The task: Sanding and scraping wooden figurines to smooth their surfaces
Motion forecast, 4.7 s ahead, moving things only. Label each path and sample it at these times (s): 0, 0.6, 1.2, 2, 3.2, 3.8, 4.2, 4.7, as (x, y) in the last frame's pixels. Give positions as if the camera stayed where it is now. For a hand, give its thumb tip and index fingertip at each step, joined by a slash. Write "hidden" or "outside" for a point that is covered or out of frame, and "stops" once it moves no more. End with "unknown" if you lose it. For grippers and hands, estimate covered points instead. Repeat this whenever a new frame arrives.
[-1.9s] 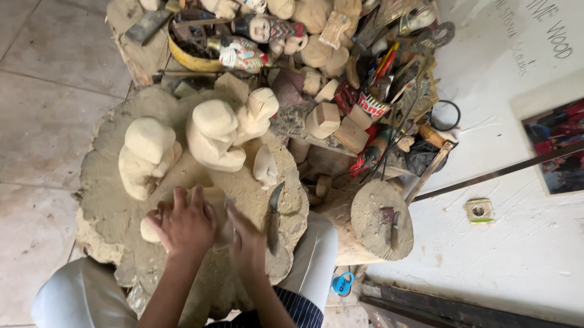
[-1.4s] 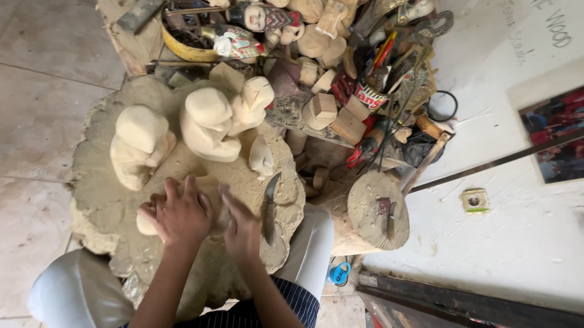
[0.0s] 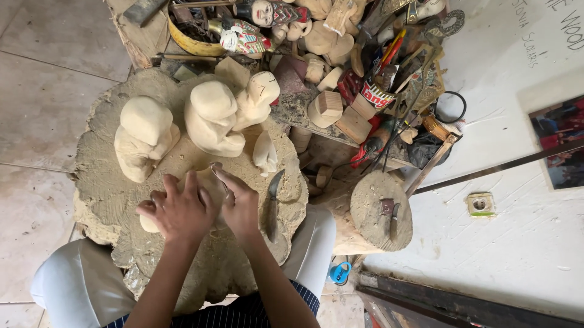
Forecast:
maroon sandpaper with blue-white backing: (220, 179) (226, 194) (217, 180) (222, 207) (255, 201) (249, 197) stops
left hand: (203, 190)/(193, 177) (204, 190)/(191, 174) (205, 190)/(198, 176) (206, 191)/(193, 176) (201, 191)/(192, 176) (199, 197)/(189, 186) (199, 197)/(192, 185) (201, 206)/(190, 182)
right hand: (231, 191)/(215, 172) (237, 206)/(223, 184) (230, 189)/(210, 175) (241, 228)/(221, 206) (265, 199)/(264, 190) (221, 213)/(221, 187) (231, 187)/(230, 163) (243, 242)/(236, 220)

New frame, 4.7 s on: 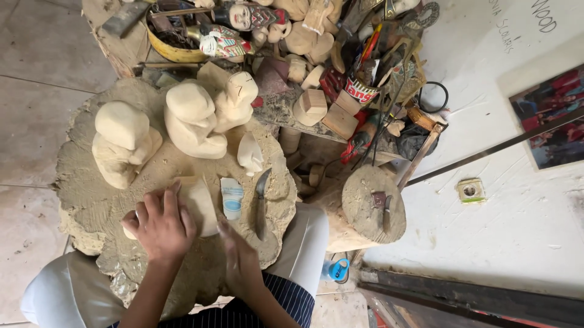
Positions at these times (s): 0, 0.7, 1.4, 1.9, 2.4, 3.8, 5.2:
pale carved wooden figurine: (177, 211) (187, 211) (203, 196) (197, 210) (184, 210) (185, 220) (184, 220)
maroon sandpaper with blue-white backing: (232, 198) (232, 198) hidden hidden (231, 190) (226, 202) (219, 191)
left hand: (183, 207)/(172, 185) (172, 230)/(155, 202) (180, 182)/(181, 180) (191, 184)/(205, 174) (205, 184)/(203, 177) (206, 197)/(199, 188) (203, 196)/(199, 190)
right hand: (226, 239)/(219, 219) (190, 245)/(215, 200) (217, 206)/(219, 190) (225, 202)/(224, 196) (223, 198)/(220, 194) (229, 202)/(219, 192) (221, 190)/(211, 182)

